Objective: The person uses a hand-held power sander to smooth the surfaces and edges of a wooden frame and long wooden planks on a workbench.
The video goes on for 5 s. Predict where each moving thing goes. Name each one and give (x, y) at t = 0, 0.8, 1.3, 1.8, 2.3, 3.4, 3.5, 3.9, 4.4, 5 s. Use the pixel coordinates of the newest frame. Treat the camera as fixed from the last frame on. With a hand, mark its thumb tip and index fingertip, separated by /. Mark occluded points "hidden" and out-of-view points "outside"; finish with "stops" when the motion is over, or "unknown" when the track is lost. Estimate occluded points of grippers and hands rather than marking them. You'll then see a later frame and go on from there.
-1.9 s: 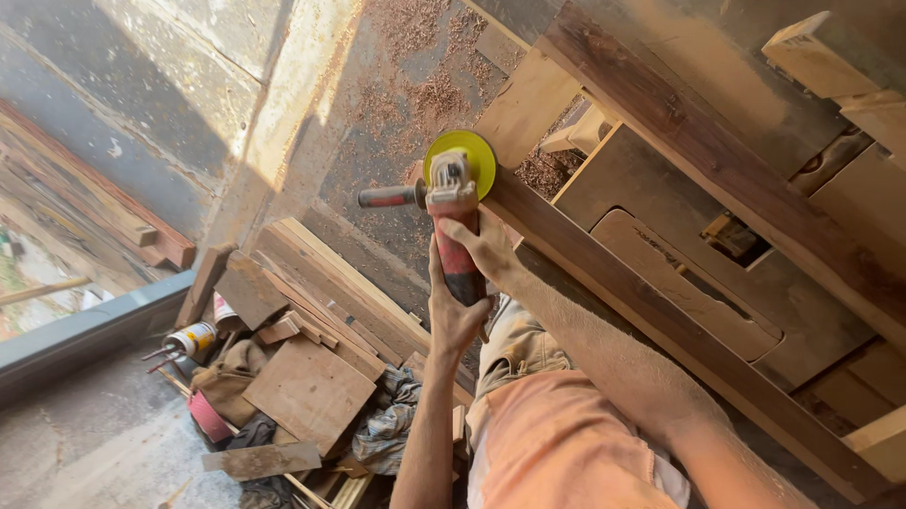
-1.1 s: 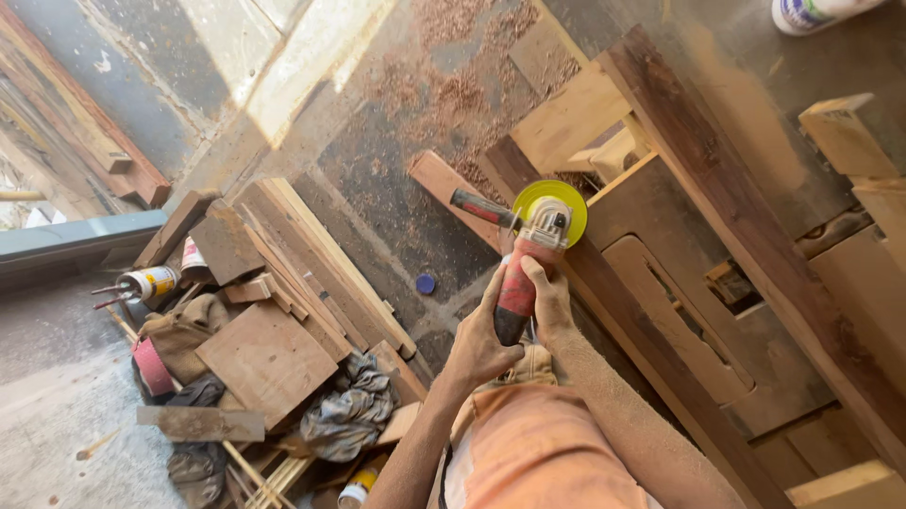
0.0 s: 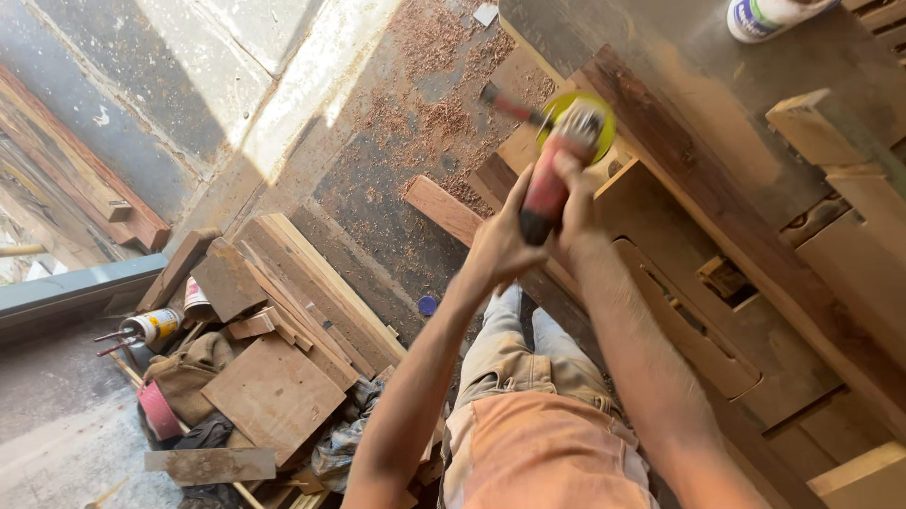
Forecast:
red angle grinder with yellow sanding disc: (563, 158) (491, 237) (579, 134) (584, 120) (577, 139) (619, 243) (640, 267) (706, 267) (641, 183) (678, 248)
left hand: (548, 243)/(526, 163) (473, 328)/(456, 244) (546, 223)/(546, 128) (546, 219)/(535, 139) (545, 234)/(537, 144) (598, 341)/(577, 244) (622, 371)/(597, 268) (694, 372)/(658, 269) (650, 282)/(604, 192) (671, 349)/(635, 254)
right hand: (565, 156)/(549, 154) (483, 246)/(475, 236) (579, 133)/(557, 134) (578, 126)/(554, 133) (574, 141)/(555, 140) (607, 251)/(597, 242) (616, 285)/(615, 269) (687, 279)/(685, 263) (629, 186)/(617, 191) (664, 251)/(655, 247)

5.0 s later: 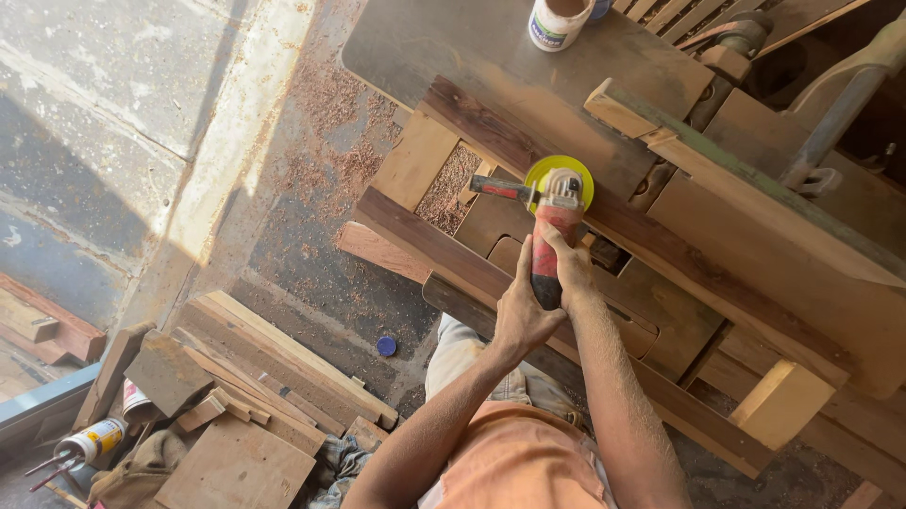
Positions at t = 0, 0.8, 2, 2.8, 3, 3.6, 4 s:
red angle grinder with yellow sanding disc: (556, 219) (667, 279) (484, 165) (439, 129) (476, 155) (566, 211) (633, 250)
left hand: (574, 306)/(522, 234) (662, 369)/(634, 282) (501, 247)/(448, 180) (457, 213)/(405, 146) (491, 243)/(441, 172) (577, 302)/(530, 224) (631, 340)/(598, 254)
right hand: (546, 225)/(546, 223) (657, 282)/(648, 280) (479, 172)/(488, 177) (437, 130)/(444, 140) (475, 158)/(477, 164) (563, 213)/(563, 213) (631, 254)/(626, 248)

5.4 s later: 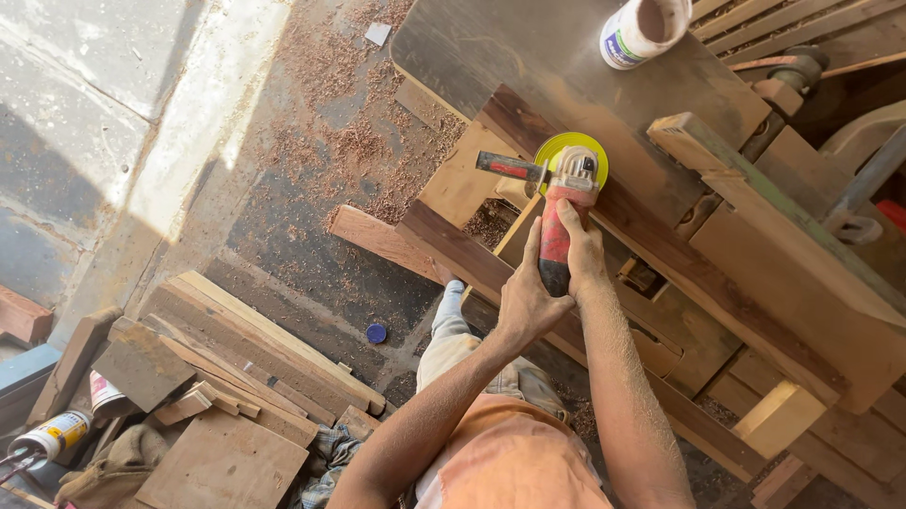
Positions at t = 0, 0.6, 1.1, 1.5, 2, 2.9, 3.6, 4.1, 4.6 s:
red angle grinder with yellow sanding disc: (568, 201) (519, 133) (528, 158) (593, 230) (654, 288) (771, 377) (789, 370) (714, 303) (624, 243)
left hand: (583, 294)/(531, 216) (543, 223)/(485, 152) (550, 251)/(495, 178) (605, 325)/(558, 246) (651, 380)/(622, 296) (749, 462)/(748, 377) (739, 432)/(773, 361) (669, 379)/(700, 299) (594, 332)/(600, 244)
right hand: (567, 202)/(558, 203) (520, 136)/(515, 137) (523, 163)/(513, 171) (588, 234)/(576, 230) (650, 290)/(630, 280) (764, 377)/(733, 362) (791, 375)/(758, 355) (713, 305)/(682, 288) (624, 244)/(592, 235)

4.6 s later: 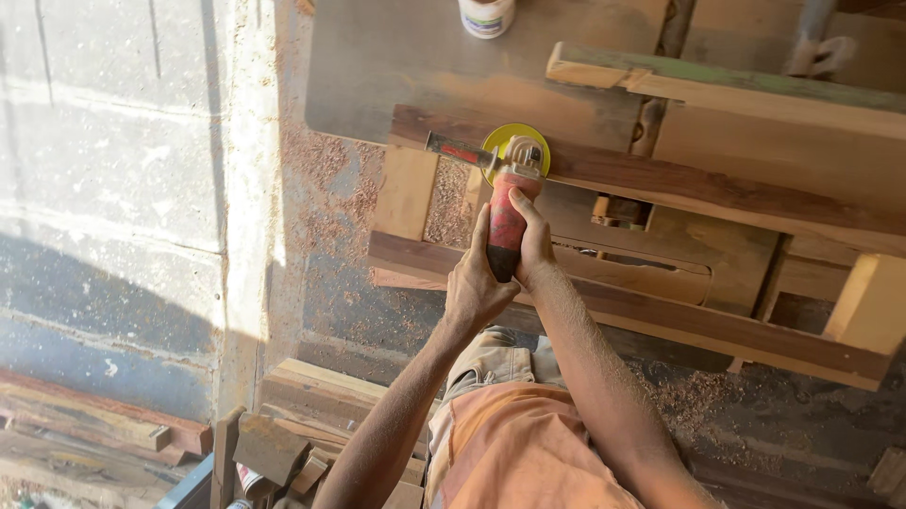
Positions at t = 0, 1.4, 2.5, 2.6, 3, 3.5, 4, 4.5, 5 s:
red angle grinder with yellow sanding disc: (514, 191) (467, 184) (478, 216) (485, 200) (443, 149) (443, 154) (501, 166) (568, 177) (638, 184)
left hand: (514, 283)/(479, 202) (501, 268)/(443, 212) (484, 292)/(462, 258) (424, 270)/(410, 251) (398, 185)/(381, 179) (401, 187)/(387, 183) (458, 202)/(441, 197) (523, 212)/(508, 203) (589, 215)/(574, 206)
right hand: (519, 191)/(499, 195) (461, 189)/(461, 196) (472, 237)/(470, 227) (482, 214)/(481, 208) (444, 137)/(462, 159) (434, 144)/(459, 162) (497, 159)/(520, 176) (564, 173)/(573, 186) (635, 183)/(637, 197)

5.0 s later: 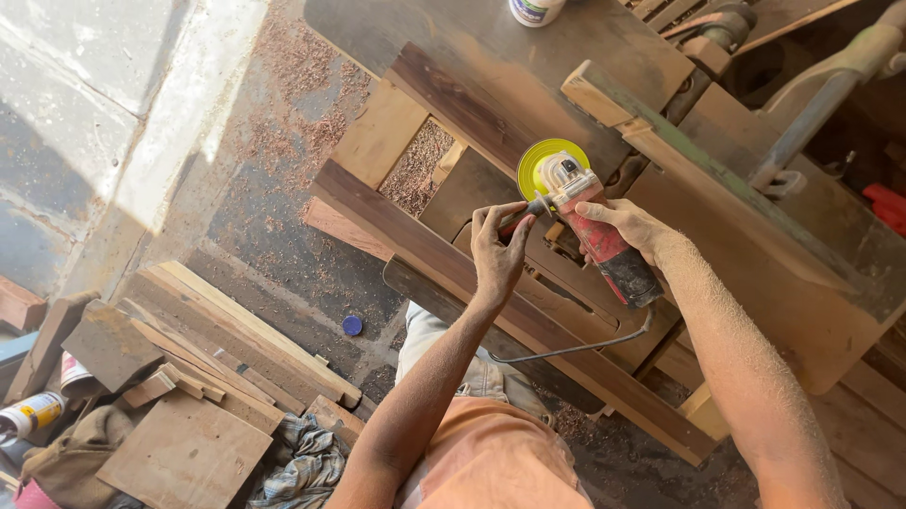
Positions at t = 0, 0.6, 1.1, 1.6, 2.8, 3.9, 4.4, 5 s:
red angle grinder with yellow sanding disc: (583, 209) (646, 248) (651, 272) (480, 128) (494, 132) (639, 245) (687, 298) (726, 336)
left hand: (532, 218)/(523, 204) (597, 251)/(589, 237) (597, 266)/(588, 250) (424, 144)/(410, 135) (440, 142)/(429, 137) (588, 239)/(575, 227) (643, 288)/(629, 274) (691, 322)/(676, 307)
right hand: (581, 206)/(577, 224) (646, 247)/(633, 259) (659, 263)/(638, 282) (486, 106)/(489, 144) (492, 109)/(498, 147) (646, 229)/(626, 254) (695, 285)/(666, 305) (730, 326)/(699, 344)

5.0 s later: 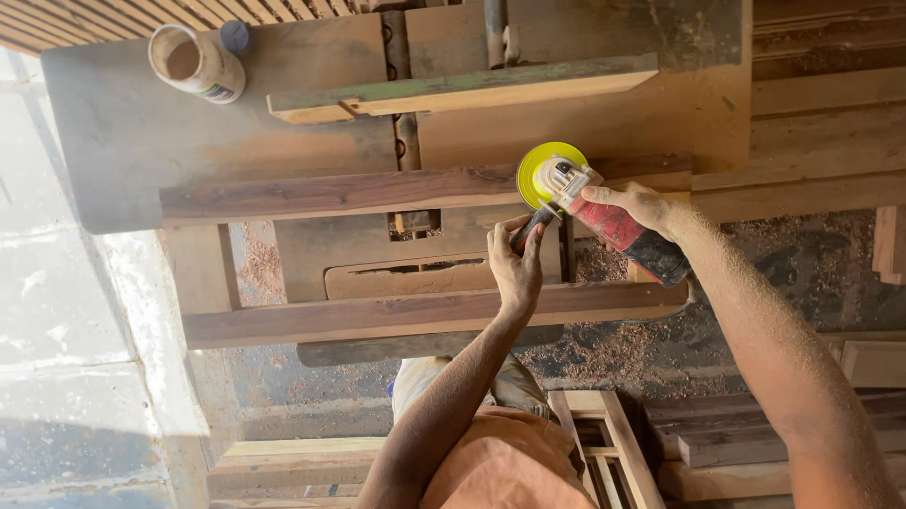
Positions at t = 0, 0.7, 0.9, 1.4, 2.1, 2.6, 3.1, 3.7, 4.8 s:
red angle grinder with yellow sanding disc: (592, 205) (686, 201) (708, 207) (702, 231) (555, 229) (541, 253) (658, 386) (585, 232) (490, 255)
left hand: (540, 227)/(525, 221) (632, 209)/(613, 203) (653, 210)/(630, 205) (666, 184)/(659, 168) (533, 181)/(528, 166) (512, 212)/(505, 198) (615, 345)/(600, 314) (568, 175)/(565, 157) (470, 209)/(460, 193)
right hand: (589, 193)/(596, 221) (688, 188)/(673, 215) (712, 194)/(694, 218) (727, 220)/(683, 228) (573, 224)/(543, 232) (545, 252)/(529, 251) (642, 386)/(640, 376) (604, 230)/(574, 224) (504, 252)/(477, 253)

